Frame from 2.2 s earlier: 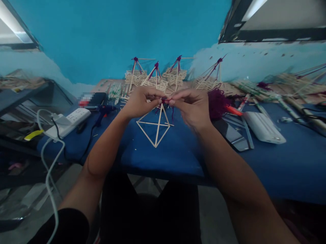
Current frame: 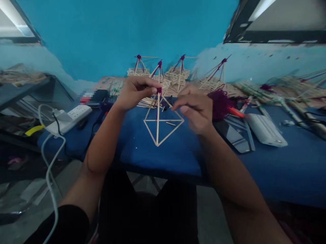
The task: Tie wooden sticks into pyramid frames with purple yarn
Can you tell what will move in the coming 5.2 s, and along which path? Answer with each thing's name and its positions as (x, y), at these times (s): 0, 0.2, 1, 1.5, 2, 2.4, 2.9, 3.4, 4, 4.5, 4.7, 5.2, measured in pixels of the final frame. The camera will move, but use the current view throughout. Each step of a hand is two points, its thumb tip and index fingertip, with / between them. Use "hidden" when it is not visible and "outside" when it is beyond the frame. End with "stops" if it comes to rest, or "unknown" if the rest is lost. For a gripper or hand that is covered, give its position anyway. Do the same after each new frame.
wooden stick pyramid frame: (161, 118) (162, 125) (165, 126) (164, 120) (159, 112) (163, 113) (165, 118) (164, 118) (161, 130) (162, 126) (164, 119) (163, 127)
piece of purple yarn: (159, 90) (164, 97) (171, 103) (168, 97) (160, 89) (164, 90) (167, 94) (166, 94) (171, 106) stops
left hand: (161, 91)/(158, 88) (166, 97)/(162, 94) (173, 105)/(169, 102) (164, 95)/(169, 95) (157, 88)/(161, 88) (159, 89)/(164, 88) (163, 92)/(167, 90) (163, 93)/(167, 93) (173, 107)/(172, 105) (172, 108)/(172, 109) (171, 105)/(170, 109) (163, 107)/(168, 108)
right hand: (176, 105)/(170, 111) (184, 89)/(173, 107) (175, 97)/(179, 94) (168, 106)/(170, 110) (155, 122)/(162, 123) (166, 107)/(165, 107) (157, 119)/(161, 115) (159, 116)/(165, 120) (187, 98)/(184, 108) (184, 88)/(177, 100) (177, 99)/(173, 110) (187, 88)/(178, 99)

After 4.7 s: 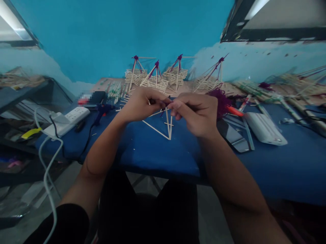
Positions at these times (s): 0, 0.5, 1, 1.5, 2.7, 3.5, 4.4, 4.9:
wooden stick pyramid frame: (161, 120) (160, 128) (163, 127) (162, 126) (166, 127) stops
left hand: (167, 105)/(166, 109) (160, 108)/(165, 108) (168, 108)/(168, 109) (165, 105)/(162, 107) (172, 106)/(169, 106) (173, 105)/(170, 106) (169, 104)/(171, 106) (171, 104)/(173, 104)
right hand: (171, 100)/(168, 110) (181, 88)/(173, 99) (178, 86)/(174, 99) (162, 115)/(167, 109) (174, 109)/(174, 112) (172, 100)/(174, 103) (175, 107)/(172, 110) (174, 106)/(175, 106)

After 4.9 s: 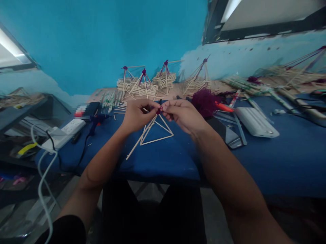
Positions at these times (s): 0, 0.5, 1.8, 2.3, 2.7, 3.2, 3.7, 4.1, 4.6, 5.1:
left hand: (158, 109)/(160, 109) (155, 107)/(155, 110) (161, 105)/(152, 110) (160, 106)/(151, 109) (161, 107)/(153, 111) (159, 100)/(155, 100) (160, 98)/(143, 77) (162, 96)/(141, 78) (162, 102)/(151, 78) (165, 107)/(159, 92)
right hand: (160, 110)/(162, 110) (160, 107)/(162, 108) (165, 94)/(172, 102) (161, 97)/(169, 104) (163, 94)/(171, 103) (158, 105)/(161, 99) (158, 104)/(164, 93) (157, 104)/(162, 96) (157, 102)/(165, 94) (160, 100)/(169, 94)

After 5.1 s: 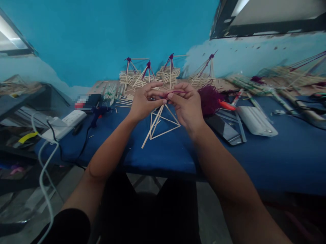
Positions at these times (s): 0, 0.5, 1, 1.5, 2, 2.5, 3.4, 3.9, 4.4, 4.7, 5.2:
left hand: (170, 101)/(164, 86) (165, 96)/(157, 87) (172, 97)/(160, 81) (168, 98)/(160, 80) (169, 98)/(161, 80) (164, 98)/(163, 88) (164, 99)/(169, 98) (160, 98)/(161, 100) (150, 100)/(151, 102) (154, 101)/(153, 106) (156, 109)/(156, 110)
right hand: (165, 94)/(174, 88) (165, 96)/(171, 93) (162, 99)/(168, 98) (165, 97)/(172, 95) (166, 98)/(170, 97) (166, 98)/(166, 100) (167, 99)/(169, 95) (167, 95)/(172, 94) (170, 102)/(170, 99) (170, 103)/(170, 105) (169, 106)/(169, 107)

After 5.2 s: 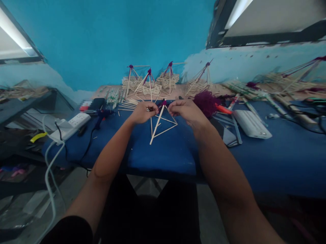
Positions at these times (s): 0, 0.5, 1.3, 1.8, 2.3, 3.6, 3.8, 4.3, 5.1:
wooden stick pyramid frame: (161, 121) (163, 121) (165, 120) (164, 119) (179, 107) (173, 113) stops
piece of purple yarn: (164, 103) (165, 102) (167, 101) (169, 102) (166, 104) (158, 112) (158, 111) (160, 111) (161, 111)
left hand: (157, 112)/(157, 113) (161, 112)/(161, 114) (162, 109)/(163, 111) unknown
right hand: (168, 110)/(168, 111) (166, 110)/(165, 111) (168, 109)/(168, 111) (170, 109)/(169, 111) (168, 105)/(167, 107) (160, 116)/(161, 117) (160, 116)/(161, 117) (162, 112)/(162, 113) (161, 111)/(163, 112)

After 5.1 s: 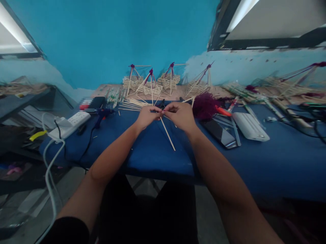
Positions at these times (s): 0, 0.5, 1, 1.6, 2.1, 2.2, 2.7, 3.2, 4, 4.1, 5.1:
left hand: (165, 114)/(163, 113) (165, 114)/(163, 114) (162, 114)/(162, 113) (161, 112)/(161, 112) (161, 112)/(161, 110) (161, 113)/(161, 111) (163, 114)/(162, 112) (159, 112)/(158, 112) (160, 111)/(159, 111) stops

